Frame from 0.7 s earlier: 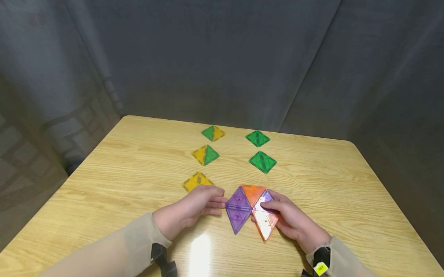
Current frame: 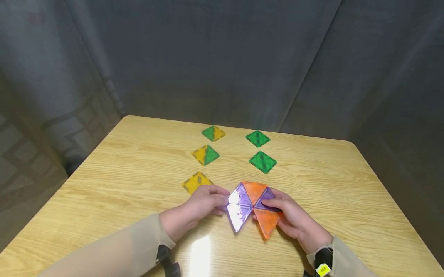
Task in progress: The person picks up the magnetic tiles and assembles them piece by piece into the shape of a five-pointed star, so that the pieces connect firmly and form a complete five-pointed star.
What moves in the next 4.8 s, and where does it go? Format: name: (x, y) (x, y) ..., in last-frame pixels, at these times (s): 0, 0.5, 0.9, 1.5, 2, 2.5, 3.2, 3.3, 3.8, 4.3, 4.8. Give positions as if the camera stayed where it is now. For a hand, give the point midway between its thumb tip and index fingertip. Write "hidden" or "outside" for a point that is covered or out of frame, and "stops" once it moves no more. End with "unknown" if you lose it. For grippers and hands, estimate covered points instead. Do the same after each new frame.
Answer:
right hand: (263, 197) (261, 199) (264, 206) (268, 212) (269, 212) (270, 212) (267, 214) (266, 214) (267, 216) (269, 214) (273, 219)

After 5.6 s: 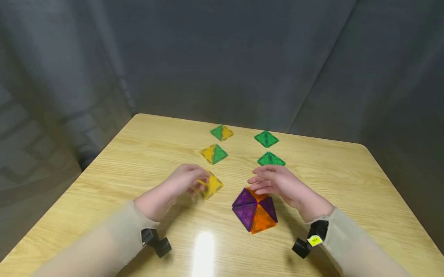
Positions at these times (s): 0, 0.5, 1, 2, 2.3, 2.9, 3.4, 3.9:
yellow magnetic tile pair: (210, 185) (210, 185) (210, 185) (210, 196) (209, 197) (209, 193) (235, 180) (262, 170)
left hand: (211, 178) (189, 177) (188, 178) (200, 190) (201, 191) (199, 192) (226, 180) (250, 168)
right hand: (259, 175) (233, 178) (232, 179) (222, 186) (219, 190) (220, 189) (249, 178) (278, 173)

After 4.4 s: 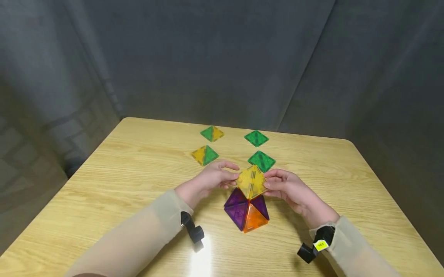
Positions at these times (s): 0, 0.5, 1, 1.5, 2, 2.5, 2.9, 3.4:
green magnetic tile pair: (262, 161) (262, 161) (262, 161) (262, 161) (262, 161) (259, 163) (257, 164) (255, 154)
left hand: (242, 174) (244, 181) (245, 184) (244, 182) (242, 154) (247, 151) (243, 156) (244, 151)
right hand: (267, 182) (265, 185) (264, 186) (265, 184) (286, 160) (281, 160) (274, 163) (270, 154)

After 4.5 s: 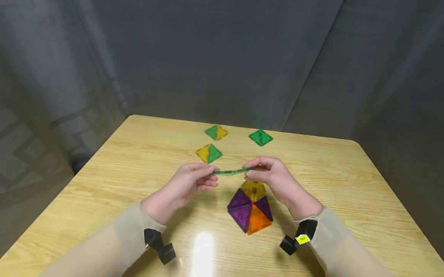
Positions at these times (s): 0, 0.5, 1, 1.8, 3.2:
green magnetic tile pair: (231, 172) (230, 182) (231, 191) stops
left hand: (219, 171) (217, 183) (223, 206) (227, 209) (225, 198)
right hand: (248, 172) (247, 172) (242, 177) (236, 182) (249, 159)

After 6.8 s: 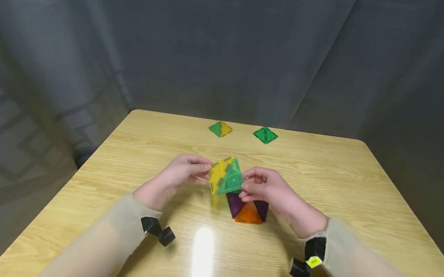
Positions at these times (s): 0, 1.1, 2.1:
yellow and green magnetic tile pair: (226, 176) (233, 206) (230, 205)
left hand: (213, 168) (225, 195) (225, 195)
right hand: (244, 183) (244, 223) (285, 191)

